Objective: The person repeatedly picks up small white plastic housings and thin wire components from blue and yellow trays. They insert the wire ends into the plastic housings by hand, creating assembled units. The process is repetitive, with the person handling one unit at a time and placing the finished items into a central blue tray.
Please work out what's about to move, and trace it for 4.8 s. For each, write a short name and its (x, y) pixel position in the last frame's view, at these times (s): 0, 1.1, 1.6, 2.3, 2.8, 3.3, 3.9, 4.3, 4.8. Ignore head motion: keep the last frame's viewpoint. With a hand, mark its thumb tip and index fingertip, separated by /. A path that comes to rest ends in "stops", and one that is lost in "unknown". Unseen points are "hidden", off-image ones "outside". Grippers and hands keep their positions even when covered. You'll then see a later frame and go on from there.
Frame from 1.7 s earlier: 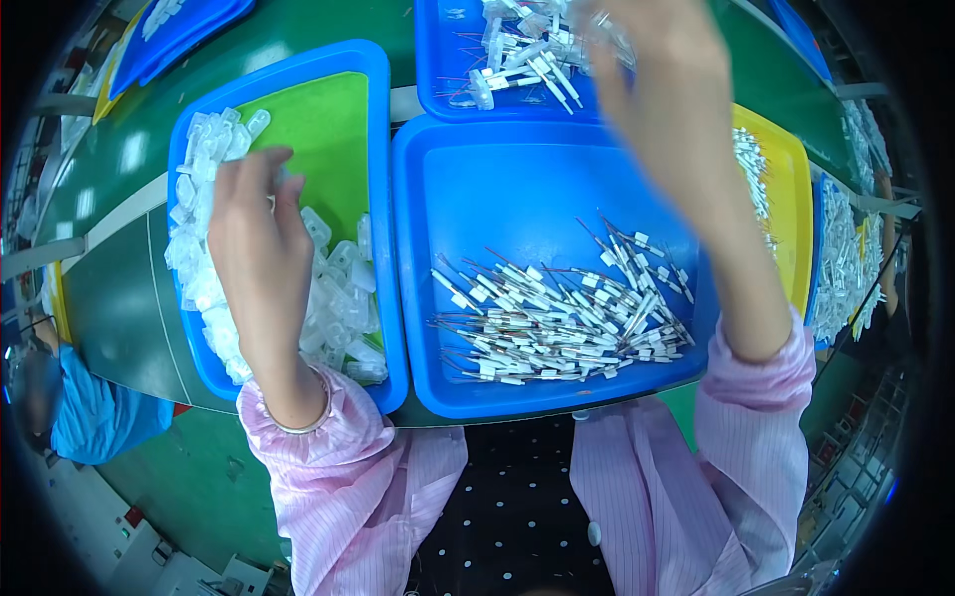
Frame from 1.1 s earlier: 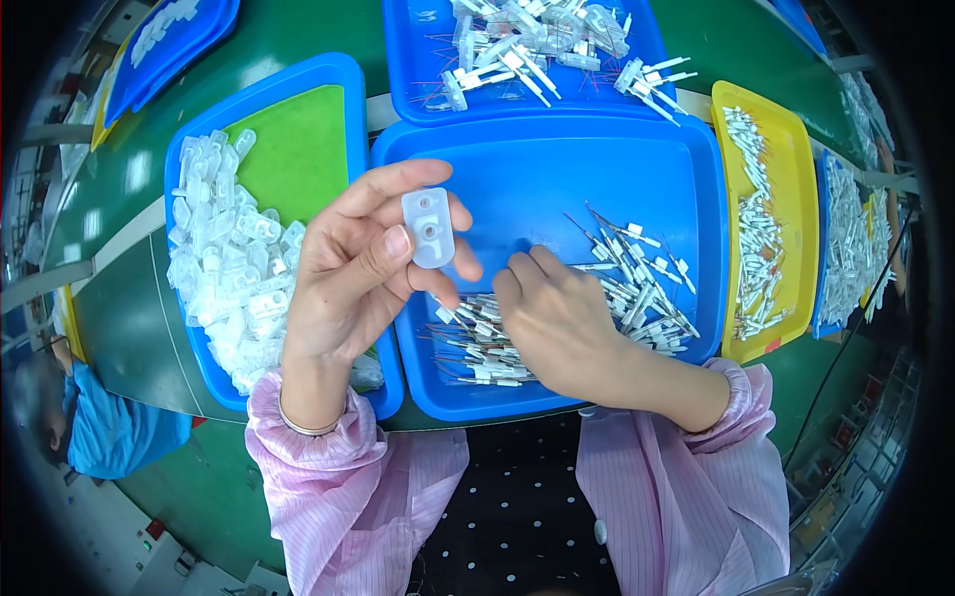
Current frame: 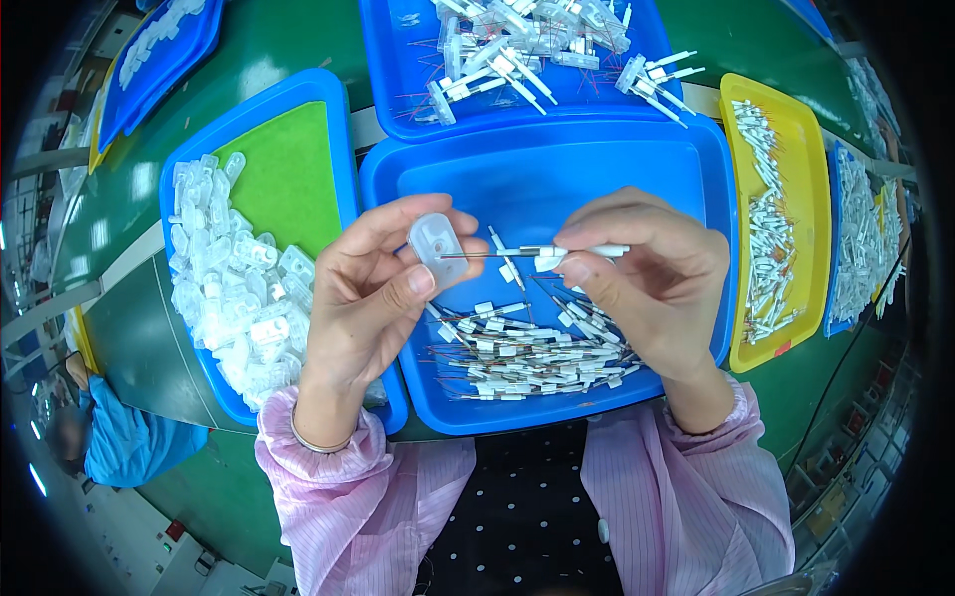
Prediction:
translucent plastic housing: (437, 249) (482, 293) (464, 285) (449, 248) (454, 256) (452, 255) (460, 271) (464, 269) (467, 276)
white wire component: (549, 253) (518, 286) (520, 298) (497, 247) (502, 250) (501, 241) (526, 278) (535, 267) (541, 288)
white wire component: hidden hidden hidden (791, 163) (573, 280) (581, 269) (543, 293) (541, 287) (535, 301)
left hand: (430, 274)/(439, 194) (488, 318)/(480, 262) (471, 313)/(459, 250) (438, 267)/(444, 204) (444, 285)/(449, 196) (443, 283)/(450, 192) (470, 306)/(464, 213) (466, 301)/(470, 244) (479, 315)/(470, 260)
right hand: (569, 262)/(563, 238) (541, 288)/(534, 279) (633, 251)/(639, 232) (787, 157)/(793, 150) (583, 294)/(598, 262) (597, 288)/(609, 254) (543, 310)/(547, 278) (519, 296)/(517, 275) (514, 307)/(515, 297)

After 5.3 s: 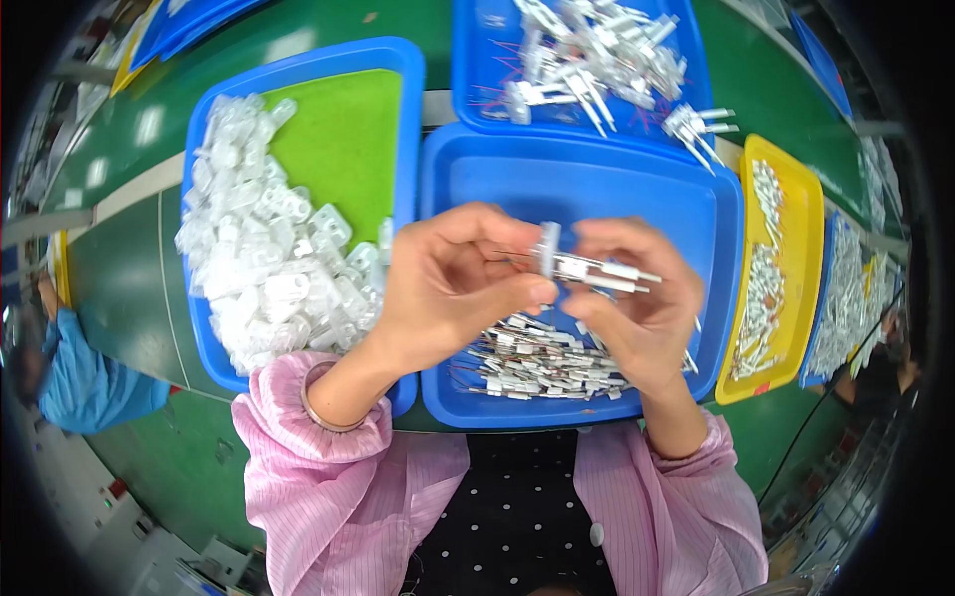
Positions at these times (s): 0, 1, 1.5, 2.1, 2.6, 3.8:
translucent plastic housing: hidden (301, 192) (522, 213) (540, 241) (521, 228) (522, 236)
white wire component: (539, 258) (539, 258) (608, 252) (610, 242) (607, 252) (606, 276)
left hand: (542, 289)/(543, 242) (294, 202)/(296, 172) (506, 206)/(529, 178) (499, 219)/(546, 221) (489, 216)/(529, 176) (499, 225)/(529, 183)
right hand: (567, 288)/(583, 246) (594, 215)/(594, 206) (584, 259)/(593, 253) (615, 251)/(625, 226) (625, 268)/(638, 255) (620, 298)/(641, 280)

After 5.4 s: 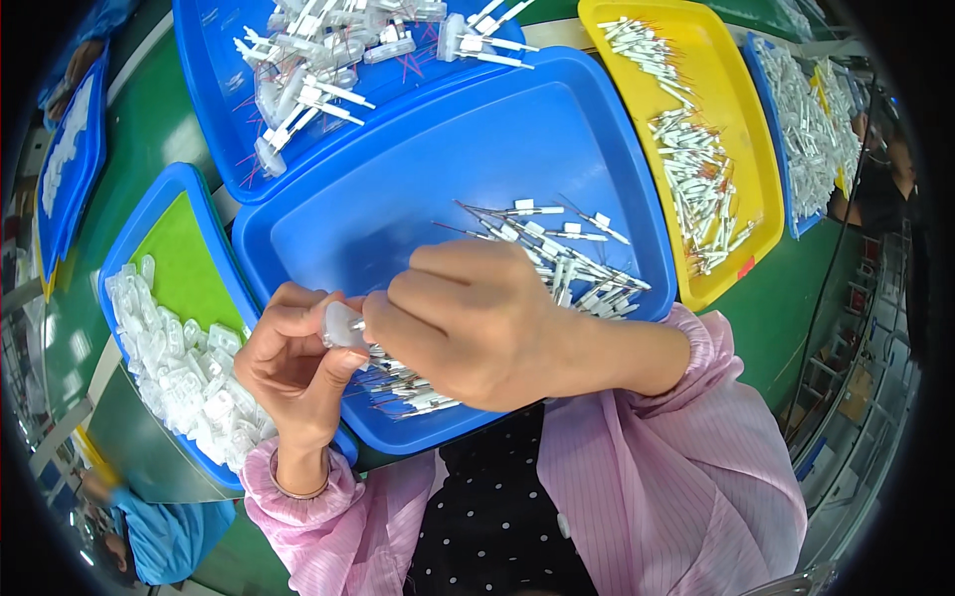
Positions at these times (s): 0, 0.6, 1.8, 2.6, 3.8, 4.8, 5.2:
translucent plastic housing: (342, 326) (311, 294) (297, 310) (303, 320) (323, 325) hidden hidden
white wire component: (363, 325) (362, 282) (335, 296) (368, 308) (386, 306) hidden hidden
white wire component: hidden hidden (419, 311) (417, 331) (390, 319) hidden hidden
translucent plastic housing: hidden hidden hidden hidden hidden (205, 307) (290, 287)
left hand: (361, 357)/(332, 313) (308, 316)/(309, 267) (293, 344)/(277, 241) (322, 352)/(280, 264) (338, 367)/(307, 285) (214, 302)/(220, 299) (278, 299)/(294, 235)
right hand: (406, 343)/(394, 309) (688, 83)/(691, 83) (446, 302)/(448, 287) (447, 344)/(443, 324) (379, 338)/(373, 313) (440, 334)/(419, 330) (374, 307)/(348, 293)

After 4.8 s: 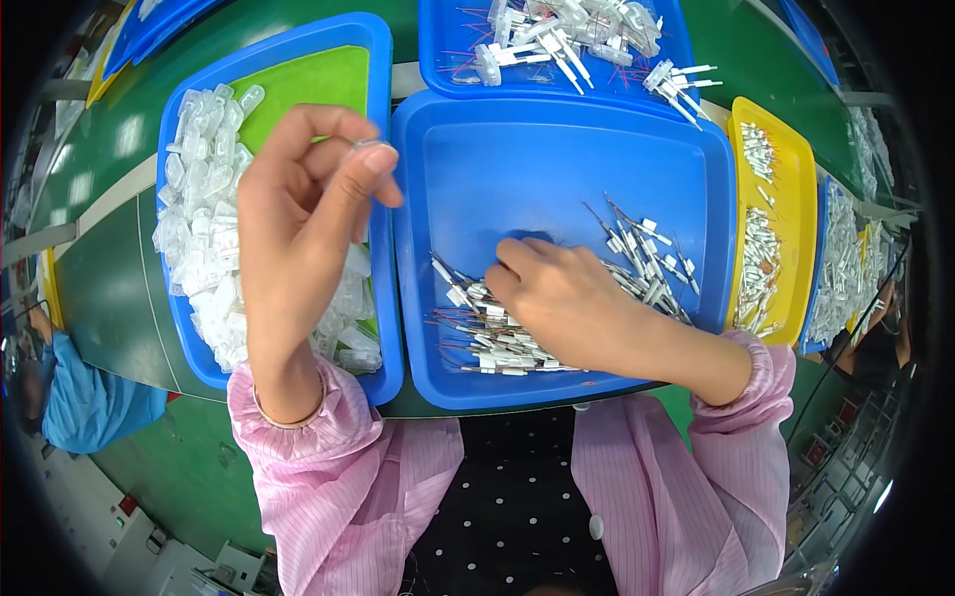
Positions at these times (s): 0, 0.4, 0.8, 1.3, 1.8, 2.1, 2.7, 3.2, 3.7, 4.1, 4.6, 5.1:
translucent plastic housing: (366, 148) (470, 181) (510, 208) (489, 193) (512, 226) (516, 242) (450, 201) (485, 197) (501, 210) (507, 211) (506, 211) (509, 221)
white wire component: hidden (559, 209) (562, 207) (603, 222) (569, 218) (541, 243) (509, 198) (533, 197) (550, 217) (555, 216) (574, 225) (585, 238)
white wire component: hidden hidden hidden hidden hidden hidden hidden (783, 183) (640, 243) (631, 251) (587, 273) (590, 254)
left hand: (386, 147)/(386, 150) (464, 182)/(490, 140) (503, 235)/(515, 159) (491, 232)/(484, 125) (502, 249)/(519, 184) (517, 265)/(520, 204) (457, 231)/(442, 172) (472, 203)/(485, 162) (475, 222)/(506, 155) (471, 219)/(516, 156) (496, 239)/(504, 153) (510, 263)/(514, 195)
right hand: (537, 302)/(521, 290) (576, 233)/(564, 209) (574, 226)/(574, 202) (623, 233)/(626, 205) (591, 238)/(592, 212) (567, 245)/(567, 234) (746, 181)/(741, 174) (771, 189)/(773, 180) (633, 258)/(644, 222) (616, 275)/(631, 227) (610, 297)/(623, 275) (564, 270)/(574, 245)

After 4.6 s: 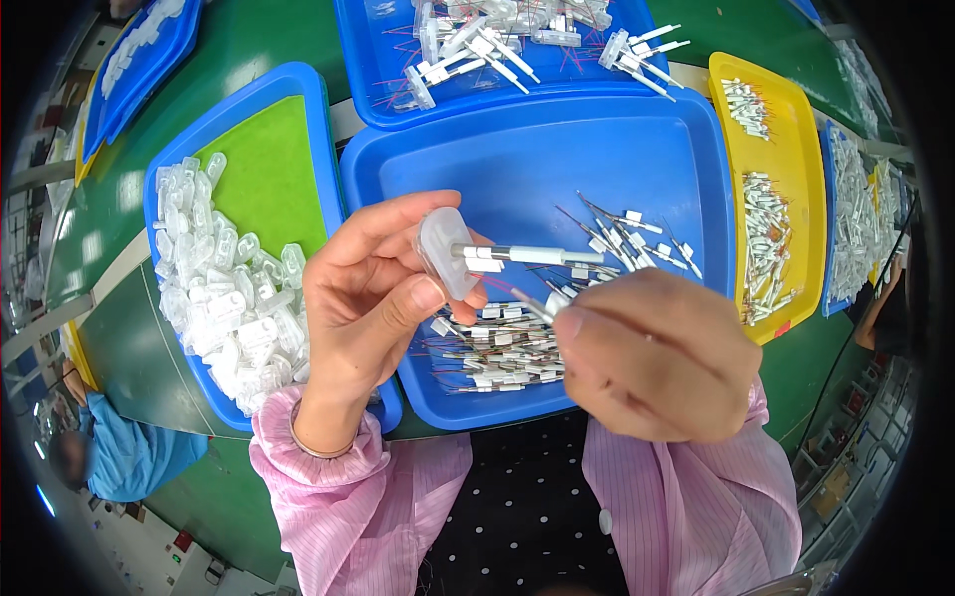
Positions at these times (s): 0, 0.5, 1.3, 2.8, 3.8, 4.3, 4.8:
translucent plastic housing: (448, 253) (454, 263) (483, 254) hidden hidden hidden hidden
white wire component: (525, 255) (539, 267) (563, 266) hidden hidden hidden hidden
white wire component: (540, 308) (545, 284) (556, 286) hidden hidden hidden hidden
translucent plastic housing: hidden hidden hidden (369, 233) (411, 256) (418, 262) (419, 265)
left hand: (438, 288)/(441, 189) (460, 307)/(457, 233) (483, 294)/(480, 225) (334, 234)/(378, 168) (377, 269)/(419, 187) (393, 275)/(424, 194) (408, 283)/(427, 210)
right hand: (574, 326)/(573, 312) (520, 305)/(525, 278) (531, 293)/(537, 270) (520, 301)/(515, 295) (557, 287)/(554, 266) (556, 296)/(548, 273) (556, 310)/(548, 278)

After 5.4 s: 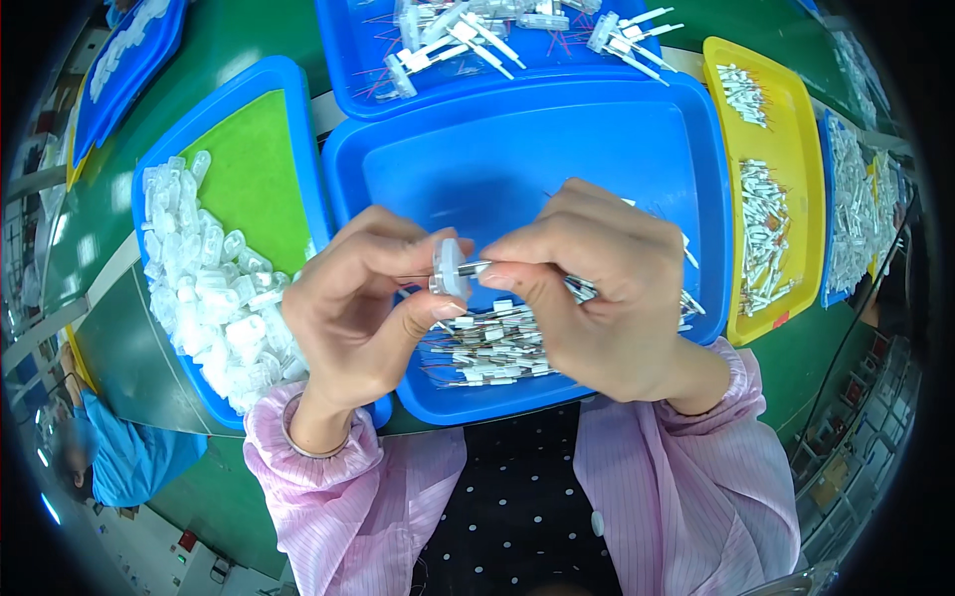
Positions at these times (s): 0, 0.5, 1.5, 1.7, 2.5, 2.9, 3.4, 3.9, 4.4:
translucent plastic housing: (449, 270) (409, 269) (392, 218) (390, 222) (410, 237) (420, 247) (437, 246) (527, 31) hidden
white wire component: (477, 268) (487, 262) (438, 215) (450, 223) (497, 245) (503, 250) (525, 265) outside hidden
white wire component: hidden hidden (531, 268) (538, 254) (495, 290) (518, 269) (523, 273) outside hidden
left hand: (457, 300)/(444, 251) (425, 301)/(408, 242) (374, 244)/(381, 143) (376, 250)/(380, 146) (416, 266)/(398, 170) (415, 284)/(424, 205) (443, 284)/(436, 214) (209, 263)/(195, 235) (206, 221)/(190, 202)
right hand: (495, 268)/(501, 263) (687, 168)/(687, 156) (546, 282)/(545, 255) (555, 269)/(558, 246) (531, 301)/(526, 285) (481, 283)/(491, 255) (471, 275)/(490, 276) (577, 25)/(586, 30) (573, 179)/(560, 172)

